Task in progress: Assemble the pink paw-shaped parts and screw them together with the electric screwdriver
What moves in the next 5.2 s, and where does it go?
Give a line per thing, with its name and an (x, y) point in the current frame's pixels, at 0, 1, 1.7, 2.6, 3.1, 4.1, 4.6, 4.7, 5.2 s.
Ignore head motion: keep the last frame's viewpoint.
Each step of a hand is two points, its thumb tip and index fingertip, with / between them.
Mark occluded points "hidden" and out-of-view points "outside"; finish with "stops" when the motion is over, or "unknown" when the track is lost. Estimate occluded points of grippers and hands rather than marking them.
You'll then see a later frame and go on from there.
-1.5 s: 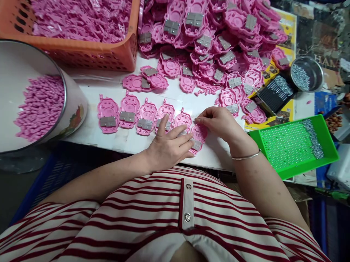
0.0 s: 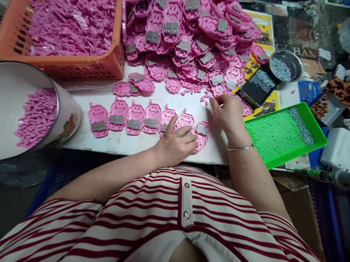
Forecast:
pink paw shell with metal plate: (201, 135) (198, 140) (199, 135) (194, 127) stops
pink paw shell with metal plate: (218, 84) (218, 84) (218, 84) (219, 82) (216, 148) (209, 136) stops
left hand: (197, 148)/(196, 145) (203, 160)/(202, 150) (201, 151)/(204, 141) (195, 143)/(199, 133) (202, 154)/(207, 136) (210, 153)/(206, 141) (207, 151)/(207, 142) stops
right hand: (212, 99)/(212, 103) (215, 129)/(215, 129) (196, 115)/(200, 119) (215, 93)/(223, 86) (226, 151)/(219, 142) (213, 121)/(213, 123) (205, 122)/(208, 123) (203, 122)/(208, 122) (203, 121)/(209, 120)

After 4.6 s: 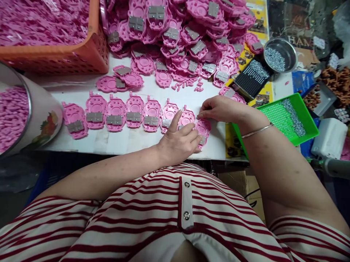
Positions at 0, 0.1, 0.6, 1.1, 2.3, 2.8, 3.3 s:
pink paw shell with metal plate: (202, 132) (202, 132) (202, 133) (202, 131) (201, 118) stops
left hand: (201, 146)/(201, 137) (201, 146)/(202, 137) (201, 147)/(201, 137) (202, 144)/(203, 134) (117, 112)/(105, 97) (120, 116)/(107, 101) (74, 31)/(66, 3)
right hand: (198, 116)/(202, 118) (196, 116)/(202, 117) (196, 115)/(202, 115) (205, 117)/(205, 107) (212, 109)/(220, 100) (214, 111)/(221, 105) (219, 113)/(221, 108)

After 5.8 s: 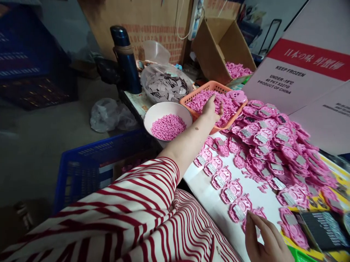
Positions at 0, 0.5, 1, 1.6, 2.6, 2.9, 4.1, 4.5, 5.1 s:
white enamel bowl of pink pins: (167, 122) (167, 122) (167, 122) (167, 122) (167, 82) (165, 88) stops
handful of small pink plastic pieces: (218, 108) (221, 104) (212, 77) (104, 100) (142, 126) (152, 131) (189, 166) (191, 163) (184, 158)
left hand: (216, 91)/(218, 97) (225, 86)/(222, 93) (214, 56)/(215, 68) (100, 86)/(103, 91) (145, 115)/(143, 119) (157, 120)/(154, 124) (197, 149)/(197, 154) (199, 150)/(199, 154) (188, 146)/(191, 150)
right hand: (247, 219)/(247, 212) (213, 182)/(210, 178) (182, 147)/(179, 141) (177, 143)/(176, 146) (169, 104)/(170, 95) (187, 149)/(190, 133) (196, 156)/(195, 156) (208, 149)/(206, 150) (204, 145)/(206, 144)

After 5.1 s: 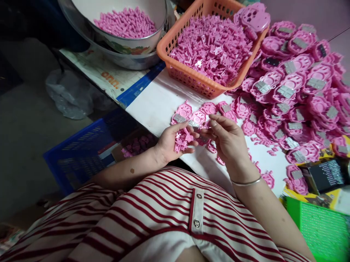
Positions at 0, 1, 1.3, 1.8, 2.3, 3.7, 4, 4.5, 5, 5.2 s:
handful of small pink plastic pieces: (183, 140) (187, 146) (188, 147) (186, 147) (167, 137) (168, 135) (169, 135) (167, 134) (178, 143) (181, 145)
left hand: (186, 123)/(191, 129) (201, 130)/(200, 136) (203, 130)/(200, 137) (200, 130)/(199, 136) (180, 120)/(182, 119) (179, 119)/(182, 116) (178, 119)/(182, 116) (177, 115)/(181, 115) (187, 114)/(196, 127) (187, 116)/(197, 130)
right hand: (210, 121)/(211, 116) (204, 137)/(203, 124) (206, 138)/(207, 127) (204, 140)/(201, 135) (194, 103)/(190, 100) (191, 111)/(188, 109) (192, 111)/(188, 109) (196, 108)/(191, 100) (181, 129)/(182, 125) (182, 133)/(185, 133)

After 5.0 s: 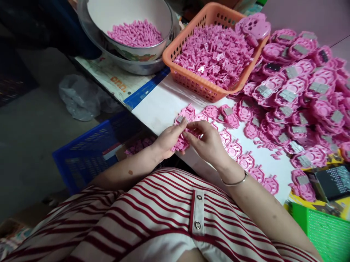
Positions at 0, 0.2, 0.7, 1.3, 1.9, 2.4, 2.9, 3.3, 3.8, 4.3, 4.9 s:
handful of small pink plastic pieces: (180, 144) (183, 146) (186, 152) (189, 159) (185, 153) (185, 151) (184, 149) (189, 153) (189, 154) stops
left hand: (189, 116)/(198, 129) (190, 118)/(199, 132) (200, 134)/(202, 140) (204, 143)/(203, 148) (199, 140)/(202, 136) (196, 137)/(200, 132) (193, 129)/(199, 131) (198, 126)/(204, 144) (205, 138)/(203, 141) (205, 145)/(204, 149) (204, 144)/(205, 135)
right hand: (184, 131)/(185, 127) (185, 134)/(188, 135) (200, 137)/(203, 130) (207, 151)/(205, 141) (214, 131)/(210, 126) (206, 117)/(201, 115) (202, 123)/(202, 115) (196, 141)/(195, 137) (207, 146)/(207, 143) (211, 153)/(209, 147) (221, 129)/(215, 127)

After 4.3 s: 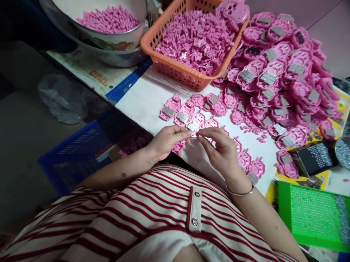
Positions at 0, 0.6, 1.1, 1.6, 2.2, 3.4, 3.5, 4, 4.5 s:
handful of small pink plastic pieces: (178, 146) (180, 145) (181, 145) (182, 144) (183, 142) (188, 151) (188, 151) (188, 151) (192, 154)
left hand: (192, 131)/(191, 135) (192, 131)/(194, 123) (195, 131)/(195, 124) (195, 131)/(196, 124) (195, 127)/(197, 122) (202, 137)/(204, 139) (203, 138)/(204, 141) (206, 136)/(202, 142) (209, 143)/(207, 133)
right hand: (199, 138)/(196, 133) (209, 116)/(204, 114) (206, 119)/(199, 117) (201, 123)/(200, 119) (203, 120)/(201, 117) (205, 143)/(208, 140) (201, 146)/(204, 145) (208, 150)/(202, 144) (219, 125)/(213, 119)

